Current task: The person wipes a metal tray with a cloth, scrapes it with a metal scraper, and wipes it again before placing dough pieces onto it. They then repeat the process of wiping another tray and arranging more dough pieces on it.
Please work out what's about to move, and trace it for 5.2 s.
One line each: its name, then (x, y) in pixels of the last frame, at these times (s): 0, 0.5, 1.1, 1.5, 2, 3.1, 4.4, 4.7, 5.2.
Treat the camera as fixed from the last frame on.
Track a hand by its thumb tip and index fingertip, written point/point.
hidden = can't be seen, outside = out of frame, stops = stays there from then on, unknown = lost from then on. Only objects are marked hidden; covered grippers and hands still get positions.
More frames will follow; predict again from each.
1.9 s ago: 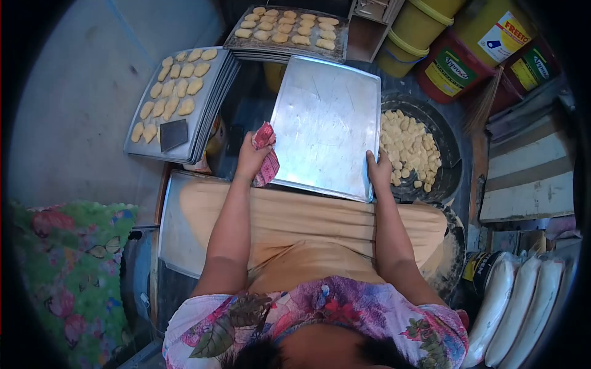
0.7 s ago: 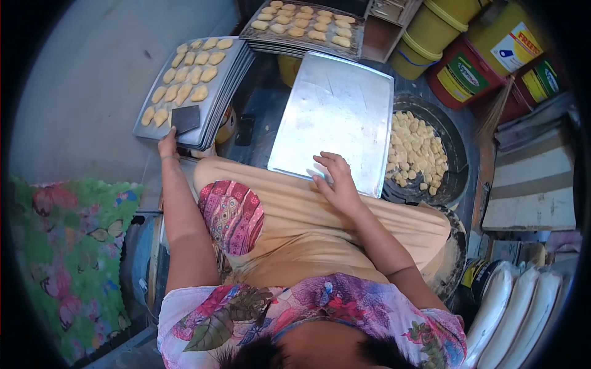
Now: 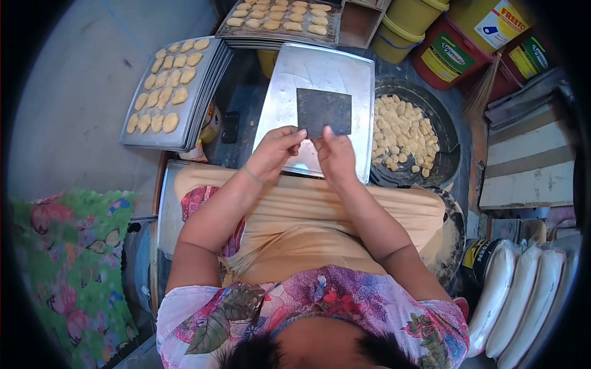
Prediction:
pink patterned cloth: (211, 214) (211, 214) (211, 214) (211, 214) (211, 214) (211, 214) (211, 214) (240, 210) (260, 168)
dark metal scraper: (324, 113) (344, 167) (337, 118) (344, 95) (344, 126) (304, 66) (421, 212) (414, 217) (416, 225)
left hand: (302, 132)/(305, 138) (237, 113)/(229, 114) (265, 125)/(260, 106) (266, 125)/(260, 110) (266, 126)/(261, 111) (262, 120)/(259, 117) (244, 137)/(239, 125) (235, 193)/(233, 180) (244, 149)/(245, 144)
right hand: (324, 129)/(316, 129) (359, 183)/(353, 164) (347, 128)/(345, 110) (358, 102)/(352, 84) (354, 137)/(352, 116) (309, 71)/(309, 62) (421, 222)/(427, 200) (404, 220)/(421, 198) (270, 200)/(271, 146)

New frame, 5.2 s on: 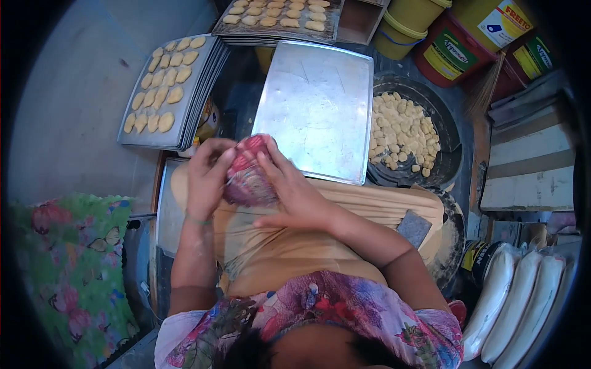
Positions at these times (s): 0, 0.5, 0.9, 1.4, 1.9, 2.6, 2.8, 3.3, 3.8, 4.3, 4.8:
pink patterned cloth: (249, 172) (335, 148) (259, 113) (355, 166) (279, 123) (356, 60) (398, 56) (387, 74) (231, 200) (244, 202) (244, 202)
left hand: (233, 152)/(234, 147) (255, 127)/(253, 129) (249, 119)/(253, 123) (260, 126)/(256, 131) (252, 109)/(256, 118) (261, 114)/(252, 126) (262, 114)/(252, 125) (262, 117)/(253, 123) (247, 86)/(241, 85) (341, 126)/(339, 106) (240, 87)/(223, 87)
right hand: (260, 204)/(259, 150) (326, 159)/(339, 135) (243, 123)/(254, 98) (353, 164)/(363, 147) (265, 132)/(266, 110) (354, 59)/(364, 52) (391, 62)/(400, 55) (384, 75)/(394, 72) (253, 215)/(243, 192) (403, 201)/(419, 182) (400, 211)/(417, 192)

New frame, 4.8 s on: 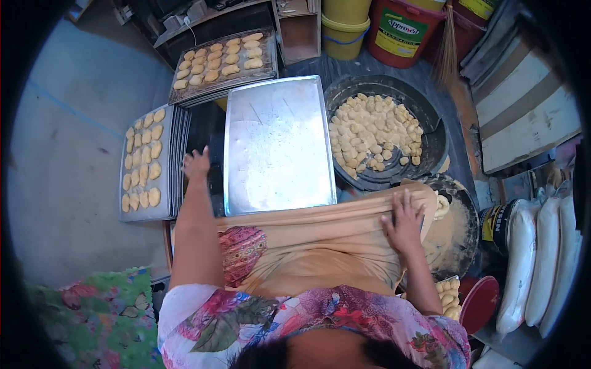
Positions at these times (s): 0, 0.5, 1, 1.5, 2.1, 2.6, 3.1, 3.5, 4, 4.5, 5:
dark metal scraper: (398, 234) (401, 236) (292, 169) (282, 168) stops
left hand: (206, 147)/(193, 150) (228, 154)/(219, 142) (267, 113)/(262, 108) (279, 104)/(268, 91) stops
right hand: (382, 218)/(396, 193) (404, 235)/(410, 206) (326, 140)/(329, 122) (360, 174)/(366, 171) (360, 143)/(373, 133) (327, 121)/(337, 111) (359, 113)/(365, 112) (341, 141)/(347, 131) (344, 137)/(361, 137) (329, 140)/(331, 131) (345, 159)/(361, 145)

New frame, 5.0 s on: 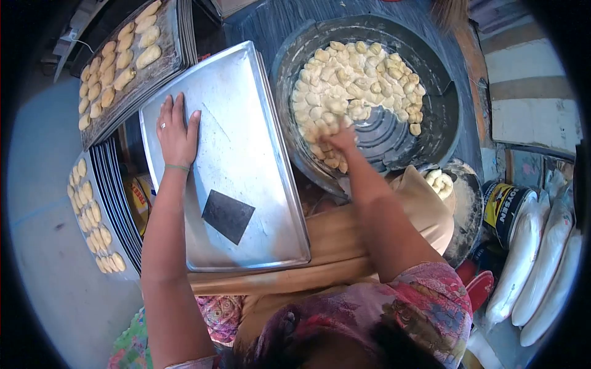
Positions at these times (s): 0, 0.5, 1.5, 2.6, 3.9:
left hand: (197, 113)/(178, 96) (197, 112)/(179, 95) (164, 113)/(183, 100) (190, 118)/(184, 106) (167, 172)/(164, 164)
right hand: (322, 140)/(341, 116) (329, 148)/(336, 125) (210, 145)/(200, 107) (342, 105)/(364, 98) (194, 166)/(185, 146)

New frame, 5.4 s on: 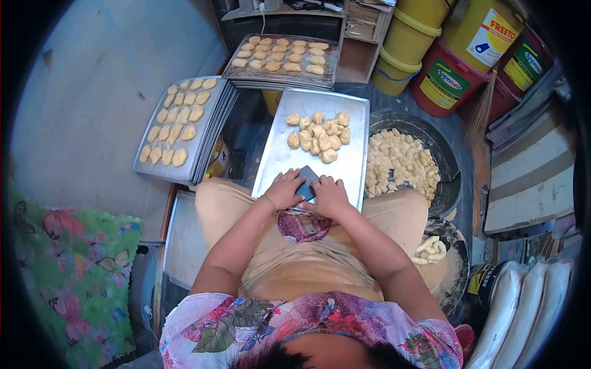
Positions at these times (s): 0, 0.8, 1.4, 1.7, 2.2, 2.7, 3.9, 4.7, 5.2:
dark metal scraper: (307, 183) (406, 226) (334, 170) stops
dough piece: (293, 119) (293, 119) (293, 119) (295, 119) (301, 98) hidden hidden (298, 98) (298, 98)
dough piece: (318, 117) (318, 117) (318, 117) (316, 116) (314, 99) stops
dough piece: hidden hidden hidden hidden hidden hidden hidden (321, 106) (313, 117)
left hand: (303, 199)/(304, 178) (273, 177)/(272, 173) (280, 132)/(283, 125) (293, 126)/(300, 117) (300, 101)/(299, 97) (311, 105)/(316, 99) (306, 100)/(305, 89) (291, 115)/(289, 112) (298, 117)/(297, 106)
right hand: (304, 209)/(313, 180) (408, 212)/(410, 196) (396, 182)/(398, 163) (319, 120)/(320, 106) (312, 101)/(320, 97) (334, 107)/(337, 98) (346, 111)/(349, 99) (322, 108)/(326, 99) (320, 123)/(322, 121)

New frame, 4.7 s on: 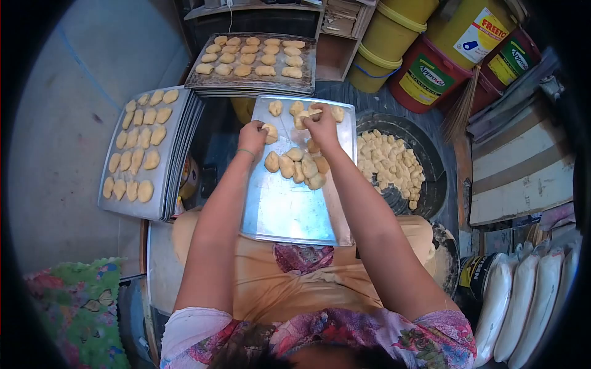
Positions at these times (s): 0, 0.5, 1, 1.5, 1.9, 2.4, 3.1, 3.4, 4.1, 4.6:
dough piece: (304, 119) (295, 131) stops
dough piece: hidden (304, 144) (312, 130) stops
dough piece: hidden hidden (326, 148) (332, 133) stops
dough piece: (272, 161) (272, 161) (272, 162) (272, 163) (272, 163) (270, 154) (267, 151) stops
dough piece: (286, 166) (286, 166) (286, 166) (286, 166) (286, 166) (286, 166) hidden hidden (289, 158) (295, 153)
dough piece: hidden hidden hidden hidden (298, 172) (298, 172) (299, 173) (304, 184) (295, 192) (295, 192)
left hand: (268, 130)/(265, 125) (276, 131)/(273, 118) (306, 138)/(309, 124) (303, 146)/(306, 137) (265, 163)/(271, 155) (270, 158)/(271, 146) (291, 169)/(292, 157) (298, 188)/(301, 176) (291, 166)/(279, 157) (293, 161)/(288, 156)
right hand: (305, 121)/(309, 110) (304, 139)/(306, 136) (324, 147)/(330, 136) (334, 141)/(341, 134) (331, 154)/(338, 140) (313, 150)/(310, 130) (326, 159)/(333, 147) (334, 169)/(341, 158) (328, 169)/(332, 156) (328, 165)/(340, 157)

